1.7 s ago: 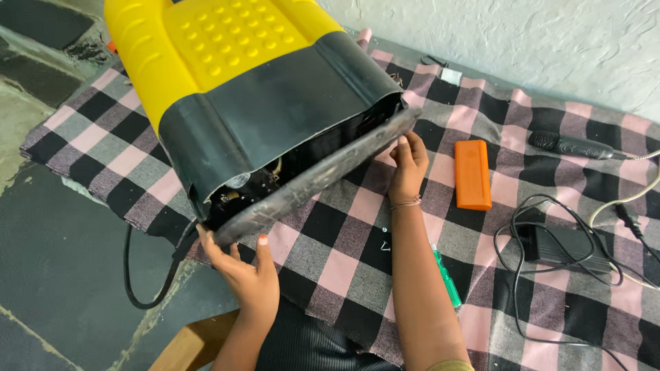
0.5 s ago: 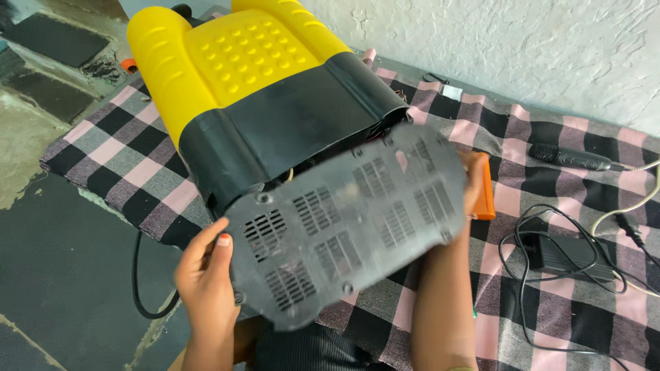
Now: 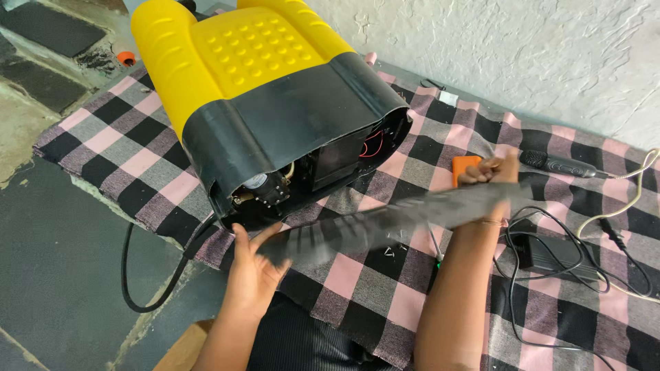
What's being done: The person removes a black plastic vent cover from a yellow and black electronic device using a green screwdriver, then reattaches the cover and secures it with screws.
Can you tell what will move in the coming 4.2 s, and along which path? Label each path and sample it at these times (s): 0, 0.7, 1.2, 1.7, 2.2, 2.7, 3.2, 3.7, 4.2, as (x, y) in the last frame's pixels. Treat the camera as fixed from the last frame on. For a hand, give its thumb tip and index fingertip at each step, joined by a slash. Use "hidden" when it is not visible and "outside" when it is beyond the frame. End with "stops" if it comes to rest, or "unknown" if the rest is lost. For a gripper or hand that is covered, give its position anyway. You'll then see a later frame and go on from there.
black plastic vent cover: (392, 222) (364, 185) (358, 184) (339, 184) (327, 180) (323, 175) (323, 174) (325, 173) (330, 172)
left hand: (238, 229)/(281, 227) (276, 235)/(271, 265) (284, 233)/(278, 236) (249, 226)/(235, 225) (238, 223)/(223, 231) (241, 225)/(225, 232) (240, 220)/(217, 219) (231, 222)/(210, 205) (268, 222)/(217, 181)
right hand: (524, 154)/(501, 161) (489, 149)/(480, 156) (471, 141)/(463, 159) (416, 149)/(424, 151) (403, 147)/(417, 141) (393, 135)/(413, 128) (393, 134)/(413, 125) (370, 144)/(404, 128) (369, 154)/(392, 145)

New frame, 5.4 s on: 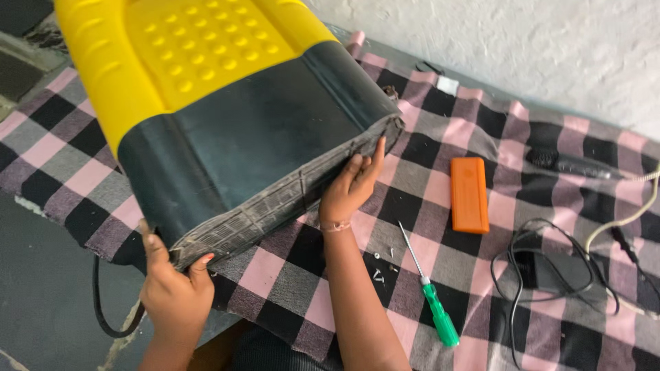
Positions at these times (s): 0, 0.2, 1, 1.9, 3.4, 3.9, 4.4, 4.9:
black plastic vent cover: (289, 198) (294, 197) (293, 196) (289, 198) (292, 195) (294, 194) (303, 196) (318, 186)
left hand: (211, 252)/(150, 238) (215, 252)/(153, 237) (217, 254)/(157, 239) (196, 259)/(146, 238) (195, 256)/(152, 241) (198, 259)/(155, 243) (224, 256)/(188, 241) (254, 226)/(251, 203)
right hand: (359, 158)/(379, 143) (362, 158)/(385, 132) (354, 163)/(383, 132) (349, 163)/(383, 129) (285, 190)/(329, 165) (285, 201)/(326, 172) (292, 211)/(320, 184) (305, 230)/(323, 197)

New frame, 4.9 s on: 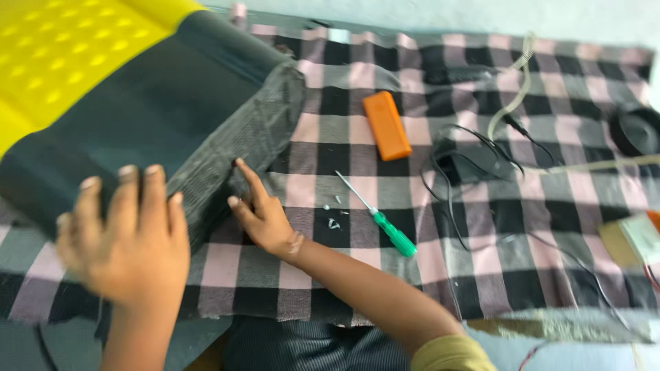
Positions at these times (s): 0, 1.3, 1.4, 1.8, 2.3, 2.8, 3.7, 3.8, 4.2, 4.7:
black plastic vent cover: (232, 155) (200, 159) stops
green-handled screwdriver: (376, 214) (376, 214) (376, 214) (376, 214) (376, 214) (376, 214) (376, 214) (376, 214) (376, 214) (361, 206)
small silver screw: hidden (164, 182) (162, 180) (152, 181) (138, 178) (140, 178) (156, 175) (158, 175) (159, 175) (157, 180)
left hand: (168, 209)/(153, 186) (142, 192)/(134, 170) (139, 192)/(132, 169) (135, 193)/(129, 168) (133, 193)/(124, 168) (133, 192)/(121, 166) (133, 191)/(122, 166) (133, 192)/(122, 166) (130, 190)/(121, 165) (139, 192)/(123, 176)
right hand: (234, 201)/(244, 166) (190, 190)/(189, 184) (189, 187)/(187, 181) (180, 179)/(181, 173) (171, 180)/(177, 174) (170, 178)/(182, 184) (186, 168)/(182, 187) (187, 168)/(184, 186) (190, 170)/(182, 189) (328, 223)/(335, 207)

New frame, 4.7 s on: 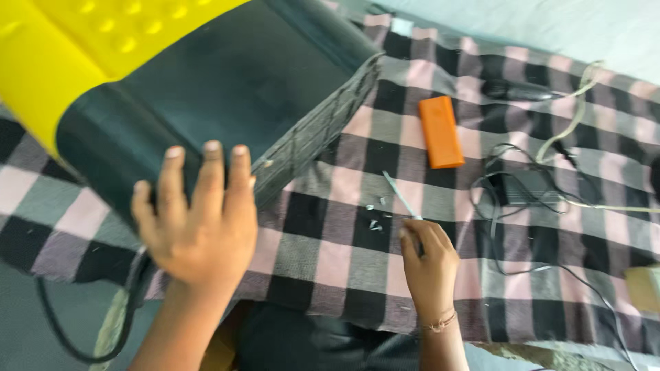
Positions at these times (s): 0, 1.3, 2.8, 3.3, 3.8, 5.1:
green-handled screwdriver: (416, 217) (350, 234) (357, 226) (359, 226) (366, 217) (359, 215)
left hand: (247, 172)/(237, 153) (236, 179)/(236, 152) stops
right hand: (398, 232)/(407, 217) (364, 259)/(365, 236) (371, 255)/(386, 237) (390, 245)/(399, 236) (414, 248)/(408, 233) (417, 239)/(391, 246)

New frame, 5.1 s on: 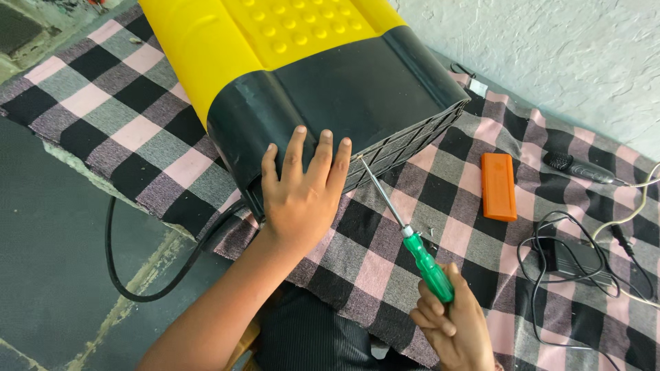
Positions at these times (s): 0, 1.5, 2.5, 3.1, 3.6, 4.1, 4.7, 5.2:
green-handled screwdriver: (409, 235) (402, 247) (420, 237) (428, 229) (409, 240) (425, 235) (417, 230) (421, 229)
right hand: (463, 269)/(433, 270) (405, 298)/(394, 249) (432, 277)/(458, 241) (445, 270)/(466, 237) (428, 284)/(443, 241) (445, 271)/(464, 231) (426, 268)/(425, 243) (425, 263)/(427, 243)

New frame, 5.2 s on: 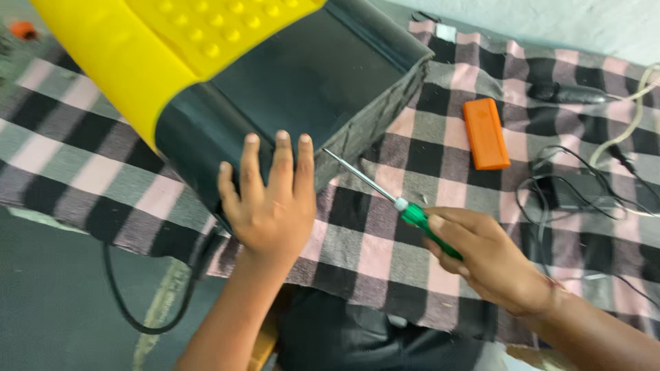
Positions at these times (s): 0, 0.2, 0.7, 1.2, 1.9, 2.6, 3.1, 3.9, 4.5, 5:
green-handled screwdriver: (403, 206) (398, 213) (407, 202) (397, 206) (476, 181) (456, 197) (455, 200) (452, 201) (460, 202) (444, 209)
small silver screw: hidden hidden hidden hidden (416, 206) (411, 212) (411, 145) (407, 143) stops
left hand: (298, 159)/(301, 138) (300, 158)/(303, 139) (298, 159)/(301, 139) (295, 157)/(298, 137) (314, 168)/(302, 143) (410, 216)/(409, 209) (407, 145)/(414, 147) (404, 142)/(411, 145) stops
right hand: (412, 242)/(412, 219) (409, 243)/(416, 212) (419, 227)/(439, 211) (411, 226)/(428, 229) (473, 208)/(484, 188) (462, 219)/(465, 204) (464, 220)/(465, 209) (464, 219)/(466, 209) (467, 222)/(477, 212) (457, 228)/(457, 218)

